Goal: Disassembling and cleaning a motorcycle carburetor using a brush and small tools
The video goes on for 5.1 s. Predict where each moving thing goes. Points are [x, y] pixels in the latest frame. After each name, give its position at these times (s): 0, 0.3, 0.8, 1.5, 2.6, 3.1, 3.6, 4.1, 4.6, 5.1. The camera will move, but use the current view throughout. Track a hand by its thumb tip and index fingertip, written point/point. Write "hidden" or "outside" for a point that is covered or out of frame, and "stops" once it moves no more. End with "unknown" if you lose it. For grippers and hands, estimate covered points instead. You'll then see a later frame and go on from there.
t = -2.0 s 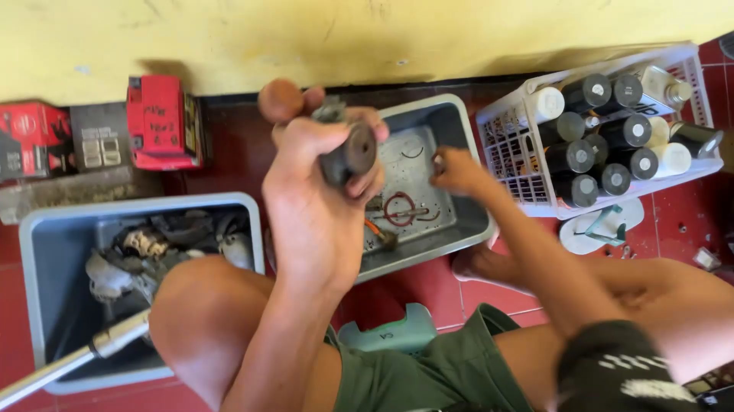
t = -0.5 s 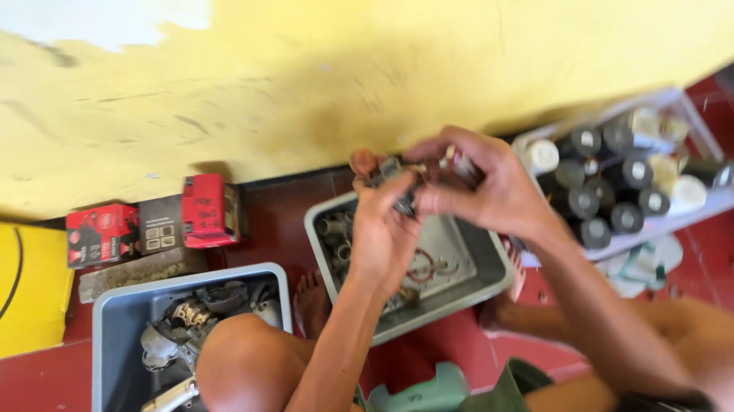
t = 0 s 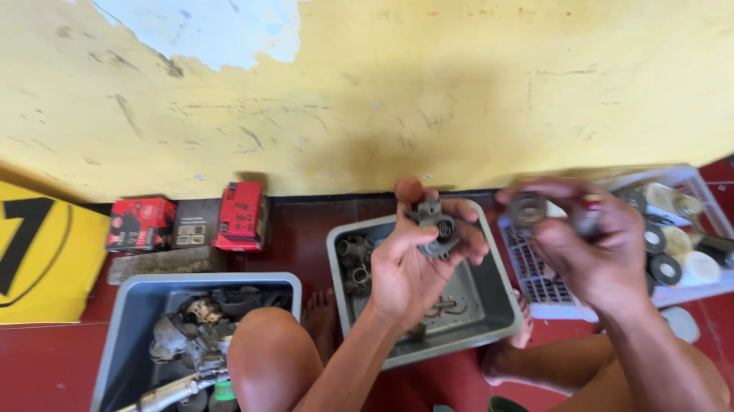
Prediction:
grey metal carburetor part: [432, 227] [429, 233] [382, 211] [388, 216] [416, 223] [450, 230] [451, 237] [373, 214] [357, 220] [363, 217]
round metal cap: [528, 209] [585, 186] [643, 185] [667, 226] [648, 242] [644, 163] [632, 151] [525, 191] [476, 246] [458, 267]
clear screwdriver with red end cap: [588, 215] [630, 199] [670, 184] [696, 217] [674, 226] [656, 203] [640, 195] [555, 196] [493, 242] [470, 260]
left hand: [438, 235]/[431, 203] [420, 245]/[430, 205] [375, 206]/[367, 181] [374, 230]/[367, 135] [409, 241]/[415, 154] [461, 236]/[441, 204] [461, 242]/[444, 212] [387, 200]/[356, 182] [359, 198]/[329, 183] [361, 199]/[345, 181]
right hand: [534, 233]/[526, 191] [602, 210]/[570, 165] [623, 232]/[568, 203] [632, 245]/[611, 240] [611, 277]/[588, 253] [488, 261]/[501, 220] [472, 268]/[483, 233] [498, 210]/[493, 205] [457, 276]/[459, 272] [465, 274]/[472, 264]

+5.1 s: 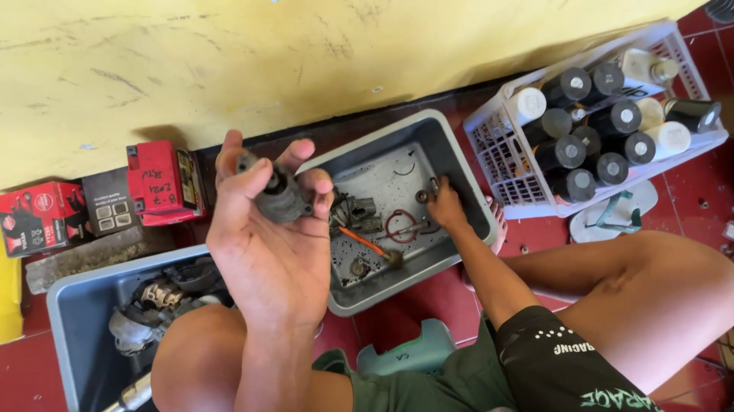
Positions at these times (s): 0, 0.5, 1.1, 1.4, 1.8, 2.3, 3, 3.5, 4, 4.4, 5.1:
grey metal carburetor part: [276, 191] [263, 184] [347, 212] [379, 196] [358, 195] [370, 208] [341, 187] [344, 181] [353, 180] [357, 182] [352, 200]
orange-handled brush: [369, 244] [357, 265] hidden hidden hidden hidden hidden hidden hidden hidden hidden
clear screwdriver with red end cap: [435, 185] [443, 220] stops
left hand: [263, 168]/[238, 143] [212, 179]/[221, 125] [318, 165]/[341, 134] [358, 154]/[375, 131] [337, 164]/[348, 92] [356, 164]/[361, 108] [313, 140]/[337, 103] [310, 137]/[340, 113] [332, 140]/[328, 99] [337, 141]/[329, 104] [347, 144]/[343, 129]
right hand: [432, 194]/[438, 182] [359, 254]/[395, 248] [499, 153]/[507, 148] [515, 176]/[488, 175] [435, 257]/[411, 231] [484, 214]/[466, 192] [419, 272]/[381, 239] [431, 209]/[401, 185] [493, 173]/[467, 120] [449, 208]/[423, 177] [464, 193]/[436, 164]

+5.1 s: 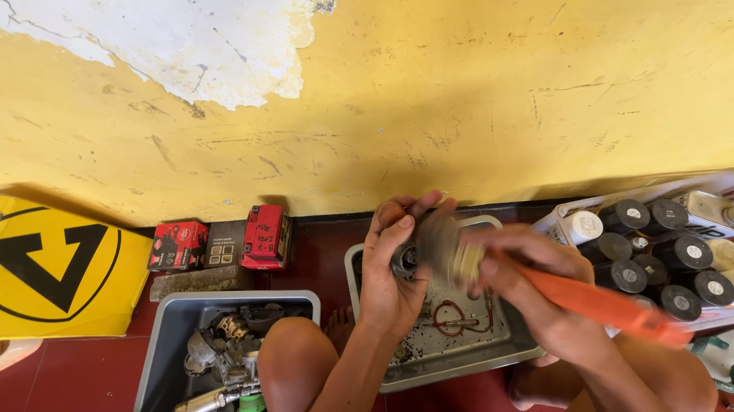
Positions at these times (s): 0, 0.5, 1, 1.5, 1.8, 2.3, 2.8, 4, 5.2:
orange-handled brush: [548, 286] [552, 291] [530, 298] [514, 301] [510, 282] [524, 218] [553, 243] [523, 291] [512, 283]
left hand: [410, 219]/[409, 211] [402, 220]/[405, 210] [405, 215]/[398, 213] [405, 216]/[400, 211] [400, 214]/[396, 206] [421, 223]/[415, 209] [420, 220]/[421, 216] [414, 221]/[409, 213] [400, 224]/[394, 222]
right hand: [483, 263]/[466, 241] [486, 274]/[466, 258] [460, 290]/[446, 298] [450, 285]/[432, 271] [443, 279]/[441, 235] [502, 218]/[508, 245] [459, 252]/[468, 222] [432, 276]/[447, 256] [443, 278]/[433, 279]

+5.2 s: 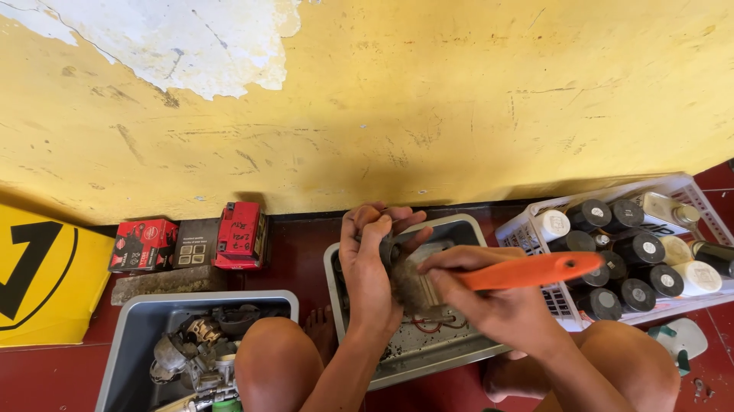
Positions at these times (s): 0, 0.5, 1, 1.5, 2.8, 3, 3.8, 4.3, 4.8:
grey metal carburetor part: [391, 252] [386, 250] [361, 252] [432, 278] [395, 244] [409, 246] [395, 246] [388, 243] [381, 236]
round metal cap: [448, 288] [448, 288] [448, 288] hidden [459, 217] [422, 263] [382, 265] [380, 250] [383, 239]
orange-handled brush: [499, 276] [490, 268] [441, 218] hidden [408, 345] stops
left hand: [387, 219]/[381, 217] [381, 217]/[374, 213] [343, 219]/[355, 219] [435, 260]/[430, 249] [404, 239]/[387, 215] [419, 247]/[402, 205] [400, 253]/[397, 211] [389, 245]/[386, 205] [380, 222]/[387, 214]
right hand: [431, 273]/[421, 273] [428, 266]/[412, 255] [443, 239]/[463, 233] [406, 342]/[400, 337] [469, 216]/[478, 212] [450, 261]/[461, 258] [401, 266]/[415, 252] [400, 258]/[409, 245] [419, 260]/[406, 246]

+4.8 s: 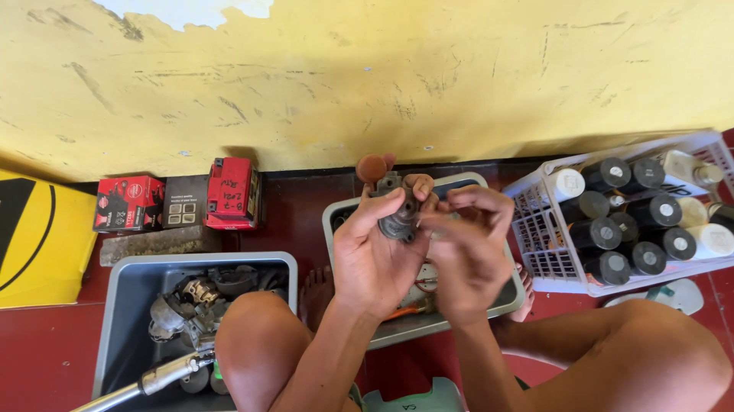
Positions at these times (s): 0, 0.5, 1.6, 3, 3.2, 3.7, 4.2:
grey metal carburetor part: [395, 206] [401, 205] [378, 203] [395, 204] [398, 205] [412, 212] [412, 211]
round metal cap: [404, 214] [407, 216] [386, 210] [413, 214] [417, 217] hidden hidden
left hand: [394, 190]/[401, 179] [403, 199]/[400, 163] [378, 201]/[371, 167] [405, 205]/[379, 171] [408, 211]/[379, 176] [427, 218]/[400, 184] [422, 219]/[400, 185]
right hand: [438, 234]/[423, 217] [457, 226]/[462, 213] [464, 212]/[464, 211] [420, 213]/[427, 220] [443, 210]/[437, 234] [440, 224]/[448, 237] [433, 225]/[450, 232]

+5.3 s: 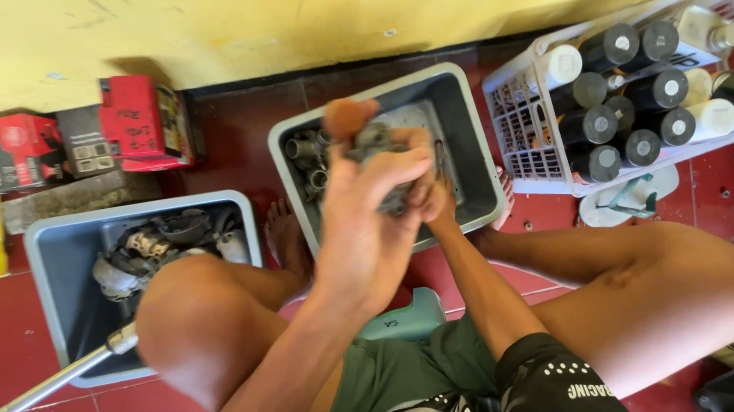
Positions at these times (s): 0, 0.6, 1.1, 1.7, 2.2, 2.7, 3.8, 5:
grey metal carburetor part: [380, 164] [308, 143] [291, 154] [305, 149] [312, 146] [308, 137] [320, 138] [316, 138]
slim red and silver screwdriver: [413, 203] [413, 203] [413, 201] [466, 116] [488, 128] [451, 138] [471, 187] [439, 159]
left hand: [425, 164]/[381, 112] [327, 128]/[299, 97] [305, 119]/[278, 105] [320, 151]/[275, 120] [333, 150]/[282, 93] [335, 146]/[279, 97] [346, 155]/[304, 108] [349, 139]/[301, 108]
right hand: [381, 145]/[385, 120] [420, 182]/[427, 166] [413, 214]/[418, 215] [487, 129]/[496, 75] [477, 127]/[475, 94] [469, 129]/[458, 110] [438, 195]/[453, 125] [455, 154]/[444, 137]

